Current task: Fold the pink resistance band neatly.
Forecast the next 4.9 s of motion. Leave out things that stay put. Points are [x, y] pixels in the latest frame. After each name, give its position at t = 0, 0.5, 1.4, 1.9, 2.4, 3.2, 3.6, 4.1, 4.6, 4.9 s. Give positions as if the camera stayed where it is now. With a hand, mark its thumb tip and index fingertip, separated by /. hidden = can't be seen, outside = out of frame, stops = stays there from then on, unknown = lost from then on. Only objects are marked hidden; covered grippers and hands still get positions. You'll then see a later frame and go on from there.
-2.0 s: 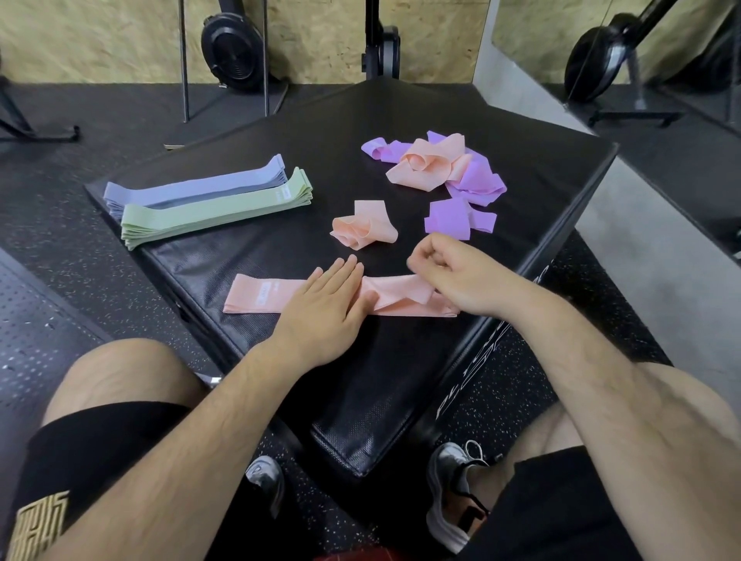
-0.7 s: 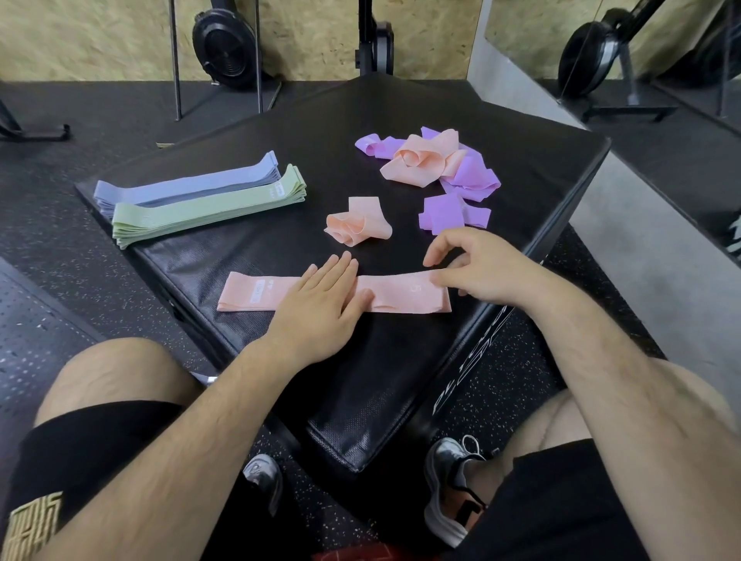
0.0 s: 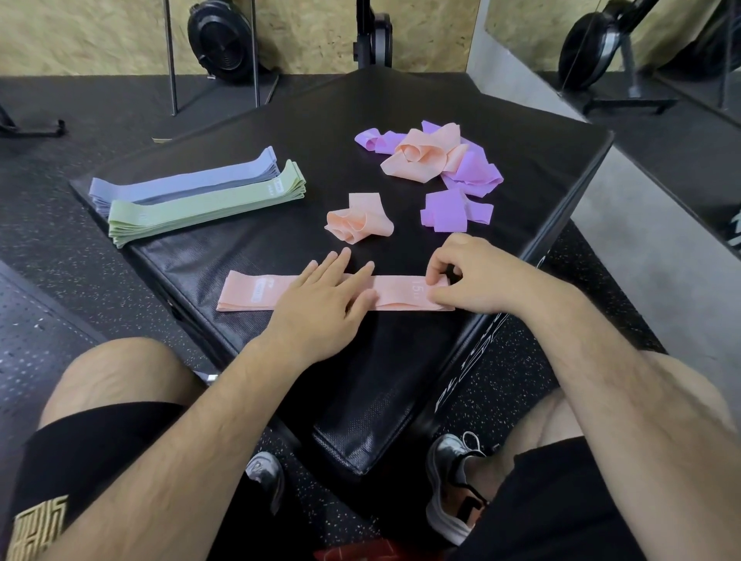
pink resistance band: [373, 291] [345, 303] stops
pink resistance band: [359, 219] [358, 213] [383, 175] [379, 220] [347, 201] [343, 216] [343, 205] [315, 282] [317, 294] [316, 297]
left hand: [369, 286]/[371, 256] [346, 230]/[336, 197] [357, 231]/[350, 218] [330, 201]/[322, 191] [315, 174]/[326, 185] [311, 182]/[308, 194] [279, 192]/[274, 205] [241, 258]/[234, 261] [237, 265]/[235, 271] [251, 276]/[257, 261]
right hand: [436, 294]/[428, 289] [375, 231]/[371, 200] [405, 148]/[399, 170] [418, 191]/[417, 177] [355, 193]/[347, 193] [333, 201]/[341, 201] [312, 187]/[329, 195] [266, 269]/[299, 275] [267, 278]/[300, 280] [272, 274]/[299, 279]

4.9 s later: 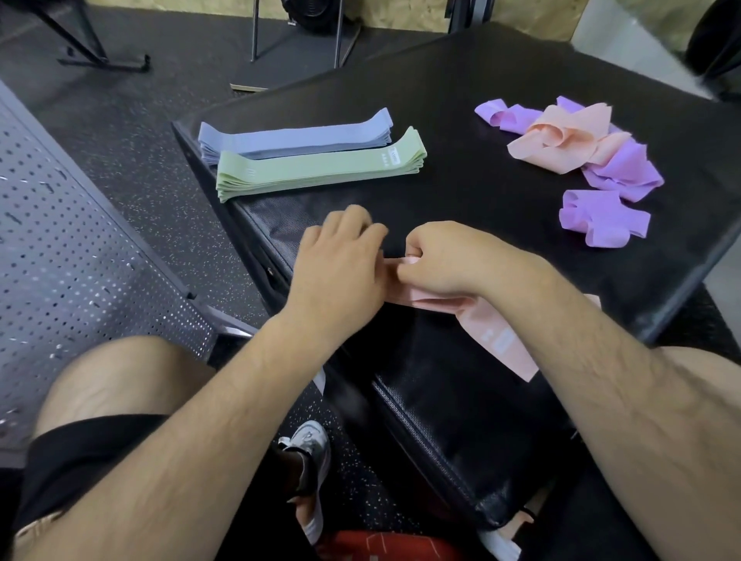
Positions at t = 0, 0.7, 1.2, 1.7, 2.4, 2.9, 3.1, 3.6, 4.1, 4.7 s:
pink resistance band: [440, 298] [460, 288] [458, 296] [465, 286] [440, 288] [445, 290] [442, 290] [432, 289] [459, 295] [459, 295]
left hand: [369, 261]/[373, 244] [387, 261]/[380, 225] [395, 261]/[398, 219] [448, 282]/[441, 243] [529, 294]/[520, 255] [540, 306]/[533, 257] [540, 309]/[550, 271] [555, 288]/[552, 255] [565, 190]/[562, 182] [541, 179]/[549, 167]
right hand: [391, 262]/[418, 272] [430, 271]/[462, 279] [447, 280]/[485, 290] [485, 282]/[507, 290] [530, 295]/[544, 301] [597, 311]/[598, 293] [590, 320]/[591, 315] [595, 273]/[595, 287] [580, 177]/[558, 178] [583, 175]/[548, 161]

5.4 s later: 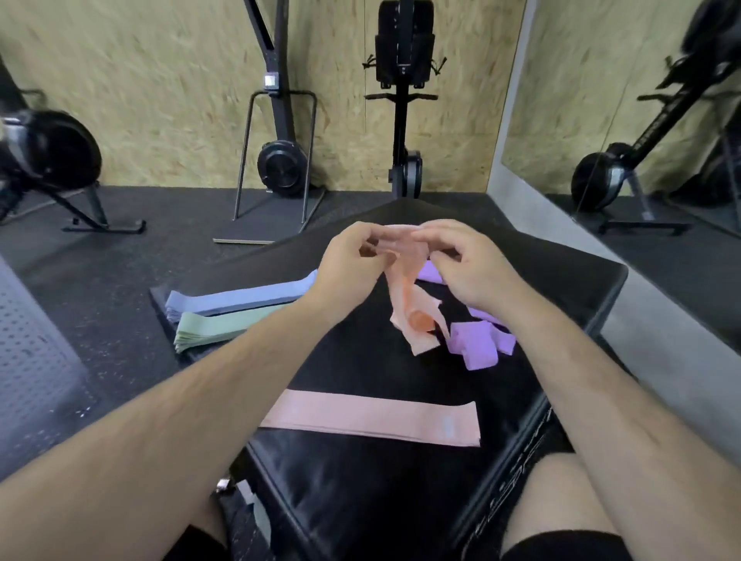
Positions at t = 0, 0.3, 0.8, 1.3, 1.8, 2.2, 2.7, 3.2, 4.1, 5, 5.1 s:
pink resistance band: [404, 278] [389, 253] [358, 292] [395, 309] [393, 326] [384, 356] [362, 334] [370, 353] [351, 361] [356, 407] [353, 404]
pink resistance band: [421, 324] [391, 324] stops
left hand: [387, 256]/[396, 241] [378, 178]/[385, 158] [364, 178]/[371, 157] [368, 234]/[367, 197] [346, 233]/[380, 214] [359, 225]/[367, 241] [366, 234]/[364, 225] [360, 249]/[360, 244] [340, 249]/[345, 229] [277, 368]/[278, 361] [270, 366]/[271, 359]
right hand: [444, 254]/[413, 240] [437, 192]/[411, 167] [411, 208]/[388, 187] [405, 193]/[400, 231] [398, 215]/[403, 224] [363, 250]/[365, 259] [368, 242]/[374, 237] [365, 274]/[366, 231] [341, 281]/[336, 276] [323, 392]/[336, 393] [324, 382]/[342, 395]

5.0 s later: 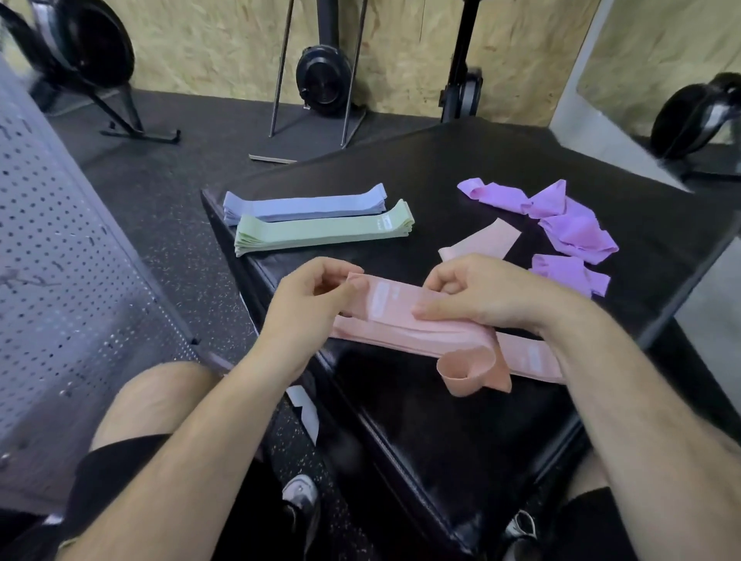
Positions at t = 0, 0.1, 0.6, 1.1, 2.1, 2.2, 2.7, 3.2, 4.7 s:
pink resistance band: [446, 330] [441, 328] [433, 335] [440, 328] [454, 341] [454, 341] [446, 326] [442, 339] [463, 338]
left hand: [361, 279]/[362, 271] [350, 277]/[351, 269] [345, 288]/[345, 278] [354, 293]/[351, 282] [399, 322]/[393, 294] [399, 322]/[393, 295] [398, 321]/[393, 292] [412, 329]/[396, 292] [482, 339]/[476, 306]
right hand: [412, 309]/[423, 312] [410, 300]/[427, 316] [403, 309]/[417, 315] [414, 301]/[430, 309] [421, 319]/[441, 325] [425, 320]/[445, 328] [451, 321]/[477, 329] [474, 355]/[497, 343] [563, 340]/[553, 324]

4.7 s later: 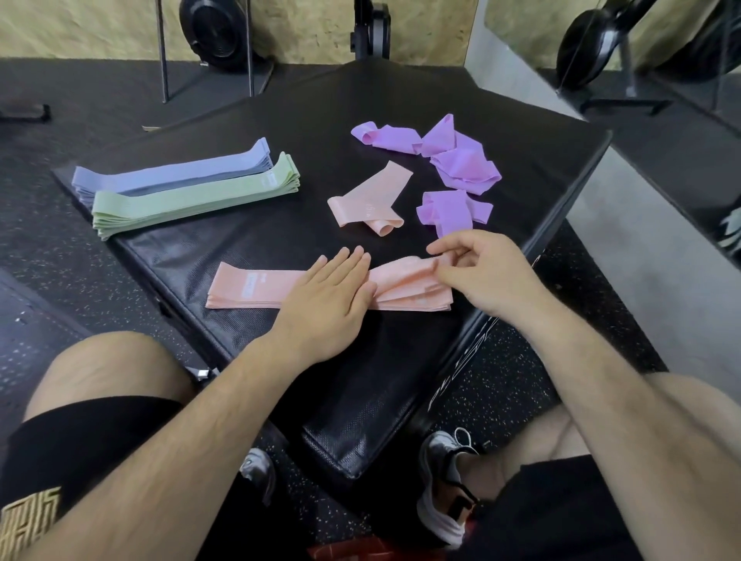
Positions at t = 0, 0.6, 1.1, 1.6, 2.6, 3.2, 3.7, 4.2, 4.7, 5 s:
pink resistance band: [368, 285] [386, 290] [294, 290] [331, 295] stops
pink resistance band: [372, 201] [372, 201] [372, 201] [374, 197] [373, 198] [344, 217] [350, 152] [383, 178] [390, 210] [388, 277]
left hand: [368, 281]/[364, 250] [379, 287]/[386, 255] [381, 295]/[388, 280] [374, 237]/[379, 219] [355, 203]/[358, 189] [311, 179]/[317, 187] [309, 70]/[294, 38] outside outside [292, 143]/[292, 158]
right hand: [439, 268]/[428, 255] [442, 307]/[438, 293] [441, 300]/[425, 292] [407, 234]/[390, 224] [387, 206]/[384, 195] [351, 202]/[344, 199] [320, 150]/[331, 90] outside [315, 48]/[316, 96] [299, 181]/[300, 202]

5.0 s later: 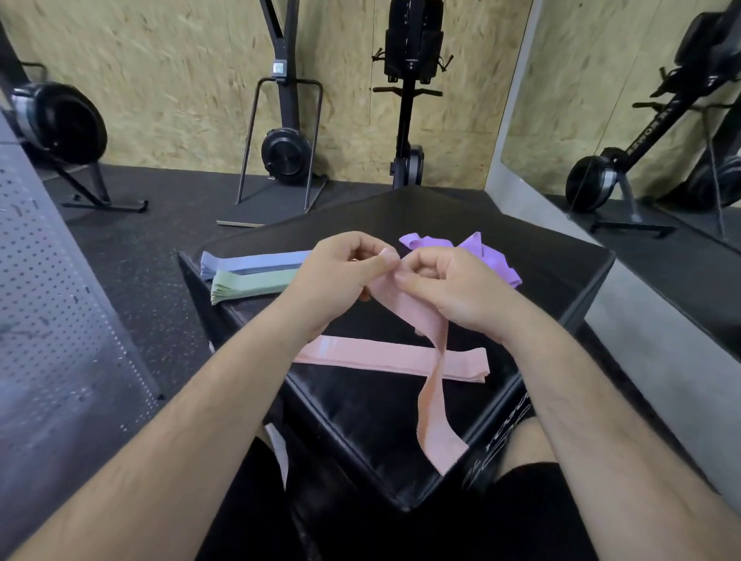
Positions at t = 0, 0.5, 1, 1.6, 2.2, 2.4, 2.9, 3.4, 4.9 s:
pink resistance band: [438, 347] [400, 348] [389, 351] [391, 362] [399, 354] [385, 352] [401, 355] [403, 355] [408, 358]
left hand: [394, 253]/[393, 262] [320, 311]/[319, 312] [312, 324]/[312, 319] [328, 334]/[334, 313] [355, 346]/[337, 320] [356, 346]/[336, 320] [397, 352]/[393, 329] [400, 354]/[392, 328] [408, 376]/[406, 330]
right hand: [395, 275]/[393, 288] [356, 329]/[370, 340] [346, 337]/[363, 346] [346, 341]/[361, 346] [382, 344]/[407, 350] [393, 350]/[420, 357] [401, 352]/[419, 360] [447, 359]/[452, 362] [444, 359]/[441, 336]

